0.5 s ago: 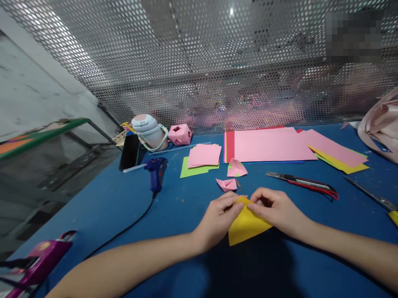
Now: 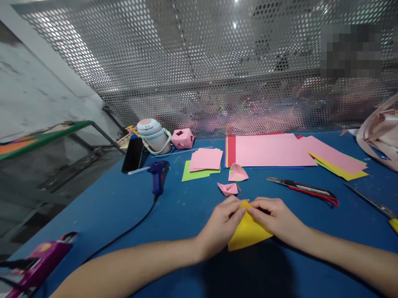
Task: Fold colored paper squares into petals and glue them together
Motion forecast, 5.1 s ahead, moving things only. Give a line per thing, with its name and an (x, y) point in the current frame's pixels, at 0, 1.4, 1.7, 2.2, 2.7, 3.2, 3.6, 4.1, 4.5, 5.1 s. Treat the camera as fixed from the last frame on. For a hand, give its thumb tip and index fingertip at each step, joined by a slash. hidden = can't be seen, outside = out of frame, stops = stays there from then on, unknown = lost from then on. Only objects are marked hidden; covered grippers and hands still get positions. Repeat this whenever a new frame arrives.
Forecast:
yellow paper square: (248, 229) (245, 218) (245, 219) (246, 222) (249, 228) (247, 220) (247, 223) (247, 225) (243, 225) (244, 223)
left hand: (245, 208)/(254, 212) (248, 206)/(244, 207) (251, 207)/(247, 209) (250, 207)/(246, 210) (251, 210)/(244, 216) (247, 208)/(243, 212) (242, 214)/(245, 214) (244, 218)/(246, 212) (246, 210)/(245, 210) (238, 213)/(247, 212)
right hand: (249, 209)/(250, 220) (249, 207)/(247, 209) (249, 206)/(253, 215) (248, 206)/(249, 212) (249, 205)/(248, 213) (252, 206)/(249, 209) (257, 209)/(248, 214) (256, 213)/(246, 215) (255, 218)/(241, 215) (251, 210)/(250, 213)

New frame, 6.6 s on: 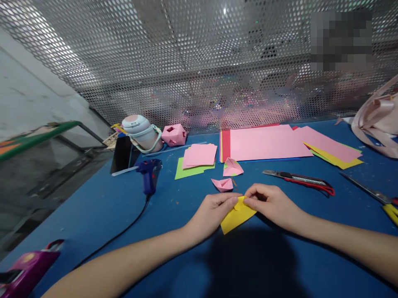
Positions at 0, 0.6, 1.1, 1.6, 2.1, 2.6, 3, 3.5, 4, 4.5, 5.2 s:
yellow paper square: (237, 215) (239, 218) (240, 217) (240, 220) (240, 221) (241, 228) (240, 225) (240, 211) (238, 203) (239, 205) (244, 220)
left hand: (238, 199)/(245, 197) (240, 202)/(248, 197) (239, 203)/(248, 202) (234, 212)/(249, 211) (234, 210)/(246, 212) (236, 213)/(249, 218) (234, 209)/(238, 213) (235, 200)/(240, 193) (228, 196)/(237, 189) (231, 195)/(239, 194) (244, 201)/(235, 204)
right hand: (246, 200)/(246, 204) (249, 198)/(247, 205) (248, 199)/(249, 205) (248, 199)/(248, 207) (248, 196)/(245, 206) (246, 203)/(244, 213) (245, 206)/(246, 213) (248, 197)/(246, 205) (248, 196)/(247, 204) (248, 198)/(246, 205) (245, 195)/(237, 197)

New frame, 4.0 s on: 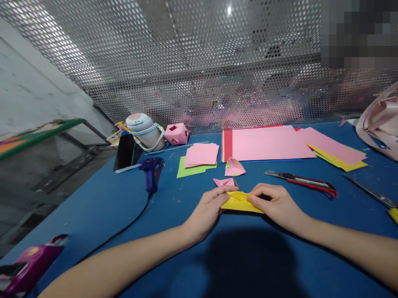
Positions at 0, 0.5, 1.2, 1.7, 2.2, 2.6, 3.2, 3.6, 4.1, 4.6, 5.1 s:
yellow paper square: (240, 203) (241, 205) (245, 220) (244, 210) (246, 213) (247, 217) (246, 212) (247, 215) stops
left hand: (230, 196)/(239, 189) (233, 195)/(241, 194) (246, 201)/(237, 204) (242, 201)/(240, 198) (245, 201)/(238, 204) (245, 202)/(239, 207) (244, 199)/(237, 205) (240, 197)/(244, 202) (241, 198)/(247, 202) (239, 199)/(248, 201) (241, 200)/(250, 198)
right hand: (250, 197)/(249, 204) (250, 198)/(247, 205) (247, 195)/(239, 197) (247, 200)/(247, 201) (249, 199)/(252, 202) (246, 200)/(251, 205) (248, 197)/(246, 198) (252, 201)/(243, 205) (251, 205)/(238, 203) (254, 201)/(248, 206) (253, 203)/(246, 208)

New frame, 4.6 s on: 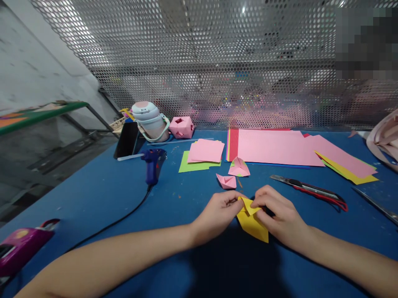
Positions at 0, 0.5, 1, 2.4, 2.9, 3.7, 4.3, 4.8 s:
yellow paper square: (251, 220) (251, 221) (249, 222) (251, 220) (251, 223) (253, 225) (254, 229) (254, 214)
left hand: (244, 202)/(252, 205) (246, 203)/(254, 202) (246, 202)/(253, 206) (244, 200)/(256, 195) (244, 201)/(256, 196) (247, 204)/(254, 200) (248, 206)/(252, 211) (242, 199)/(241, 206)
right hand: (259, 206)/(253, 210) (258, 208)/(250, 212) (258, 216)/(249, 218) (252, 205)/(249, 213) (252, 202)/(249, 214) (253, 207)/(251, 214) (250, 211)/(253, 220) (255, 203)/(257, 208)

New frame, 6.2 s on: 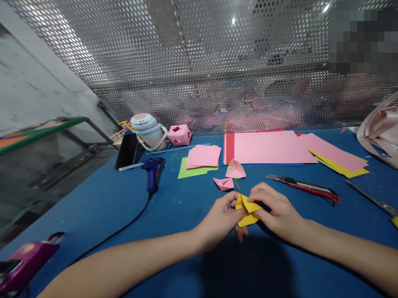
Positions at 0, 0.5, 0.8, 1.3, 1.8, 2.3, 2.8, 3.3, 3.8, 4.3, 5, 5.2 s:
yellow paper square: (248, 211) (250, 213) (248, 215) (250, 217) (250, 217) (250, 220) (248, 220) (244, 203) (248, 214) (250, 222) (243, 211) (243, 214)
left hand: (252, 210)/(248, 206) (251, 209)/(249, 207) (248, 204)/(248, 212) (246, 203)/(247, 215) (246, 204)/(248, 216) (248, 207)/(247, 218) (246, 205)/(253, 206) (237, 194)/(239, 199) (246, 202)/(256, 205) (249, 209)/(255, 219) (238, 209)/(247, 202) (245, 203)/(247, 208)
right hand: (256, 204)/(248, 207) (254, 199)/(252, 205) (248, 205)/(247, 207) (251, 202)/(251, 209) (251, 202)/(249, 209) (252, 205)/(247, 210) (250, 208)/(250, 214) (250, 200)/(251, 198) (250, 201)/(251, 207) (250, 205)/(245, 211) (249, 204)/(250, 207) (248, 205)/(250, 209)

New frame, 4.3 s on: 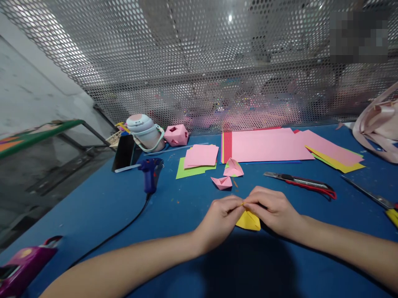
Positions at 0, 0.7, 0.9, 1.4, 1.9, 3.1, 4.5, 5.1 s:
yellow paper square: (248, 219) (241, 209) (241, 212) (242, 214) (241, 208) (241, 212) (243, 223) (246, 222)
left hand: (246, 207)/(253, 216) (236, 207)/(245, 199) (243, 201)/(245, 206) (244, 202)/(248, 203) (240, 193)/(244, 202) (242, 195)/(248, 201) (242, 203)/(244, 207) (246, 210)/(245, 201)

